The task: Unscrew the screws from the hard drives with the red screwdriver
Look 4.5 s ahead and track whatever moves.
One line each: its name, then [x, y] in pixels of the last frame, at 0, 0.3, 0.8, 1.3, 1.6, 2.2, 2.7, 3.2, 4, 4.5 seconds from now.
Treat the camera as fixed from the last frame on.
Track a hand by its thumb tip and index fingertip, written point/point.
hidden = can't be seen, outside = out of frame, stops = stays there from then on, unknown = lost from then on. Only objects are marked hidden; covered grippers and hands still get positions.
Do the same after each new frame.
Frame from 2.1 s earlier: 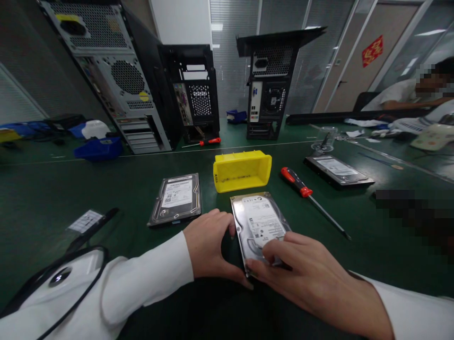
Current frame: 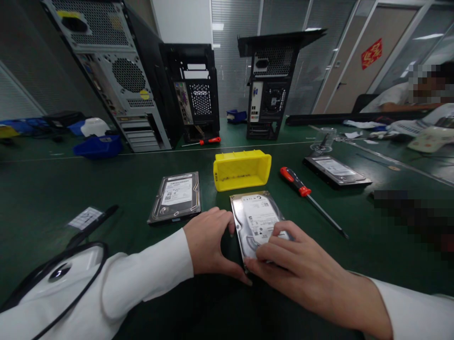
large red and black screwdriver: [303, 190] [303, 190] [303, 190] [303, 190] [303, 190] [303, 190] [303, 190] [302, 189] [314, 186] [287, 198]
left hand: [249, 287]/[231, 236] [250, 287]/[231, 237] [250, 285]/[231, 237] [249, 287]/[229, 240] [248, 292]/[227, 251] [249, 286]/[225, 259] [248, 286]/[231, 259] [250, 282]/[246, 262] stops
right hand: [257, 271]/[256, 271] [256, 270]/[250, 268] [259, 276]/[254, 274] [260, 277]/[252, 273] [265, 279]/[252, 271] [265, 279]/[251, 272] [275, 259]/[256, 251] [294, 188]/[301, 175] [311, 178]/[295, 164] [267, 200]/[254, 177]

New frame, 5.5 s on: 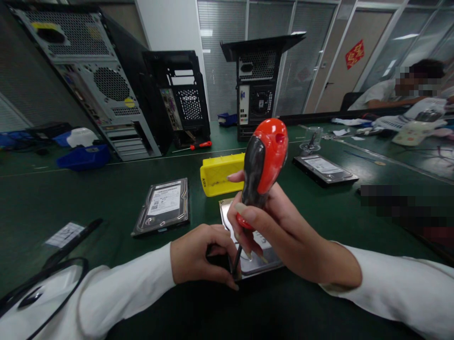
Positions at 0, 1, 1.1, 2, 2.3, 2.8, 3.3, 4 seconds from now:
large red and black screwdriver: [250, 210] [244, 209] [243, 210] hidden hidden hidden hidden [238, 215]
left hand: [237, 291]/[239, 274] [240, 290]/[236, 276] [240, 289]/[237, 277] [240, 298]/[238, 281] [242, 298]/[239, 281] [241, 299]/[239, 284] [241, 297]/[240, 283] [241, 295]/[240, 280]
right hand: [239, 209]/[229, 181] [233, 221]/[220, 202] [242, 192]/[215, 170] [215, 199]/[222, 115] [224, 162]/[195, 113] [188, 186]/[187, 120] [209, 137]/[176, 132] [227, 121]/[182, 131]

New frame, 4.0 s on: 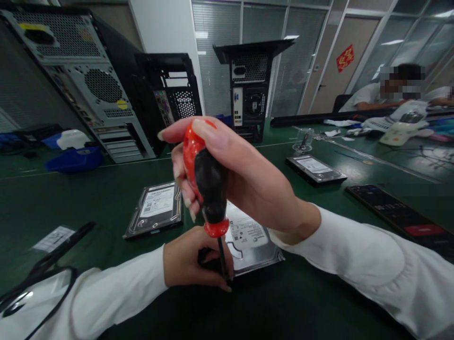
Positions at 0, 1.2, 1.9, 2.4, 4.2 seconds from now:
large red and black screwdriver: [214, 212] [229, 207] [228, 205] [222, 209] [221, 210]
right hand: [206, 125]/[163, 135] [222, 118]/[169, 123] [214, 119]/[173, 125] [198, 127]/[177, 139] [193, 135]/[187, 145]

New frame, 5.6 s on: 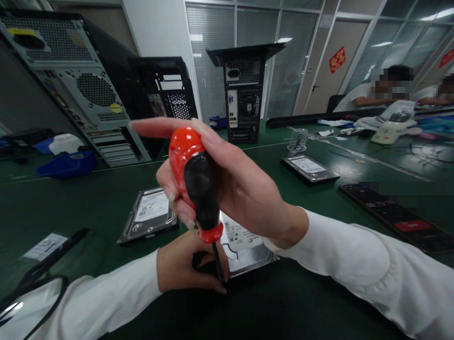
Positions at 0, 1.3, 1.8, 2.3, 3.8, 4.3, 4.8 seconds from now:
large red and black screwdriver: [208, 215] [205, 230] [212, 217] [209, 219] [217, 223] [207, 224] [206, 223]
right hand: [200, 119]/[137, 135] [159, 147]/[163, 178] [210, 110]/[159, 156] [180, 131]/[169, 171] [171, 157]/[175, 164] [187, 125]/[159, 180] unknown

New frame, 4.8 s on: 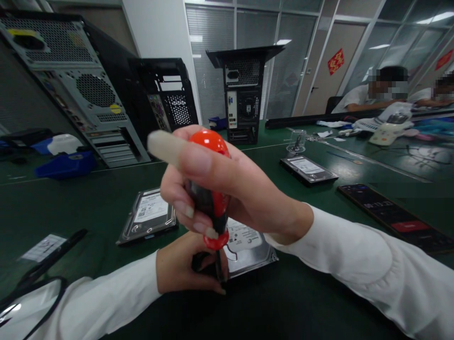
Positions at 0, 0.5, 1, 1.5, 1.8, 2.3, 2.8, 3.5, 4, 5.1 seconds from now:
large red and black screwdriver: [208, 224] [208, 223] [208, 217] [214, 219] [208, 216] [201, 214] [197, 211] hidden hidden hidden
left hand: [224, 296]/[222, 280] [225, 294]/[222, 281] [226, 294]/[223, 281] [224, 295]/[221, 280] [227, 296]/[223, 281] [223, 299]/[221, 282] [229, 308]/[222, 284] [222, 296]/[222, 285] [228, 306]/[221, 283] [228, 306]/[221, 281]

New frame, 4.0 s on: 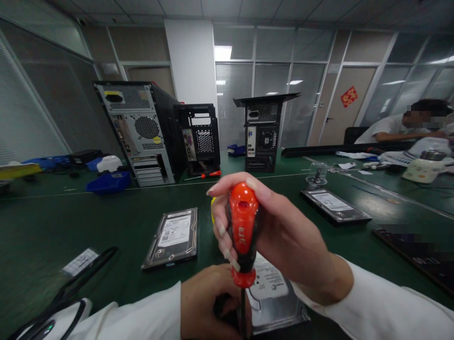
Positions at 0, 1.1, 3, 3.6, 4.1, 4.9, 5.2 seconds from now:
large red and black screwdriver: [244, 263] [256, 267] hidden [263, 276] [265, 278] [263, 268] [262, 264]
right hand: [259, 178]/[215, 196] [244, 226]/[241, 209] unknown

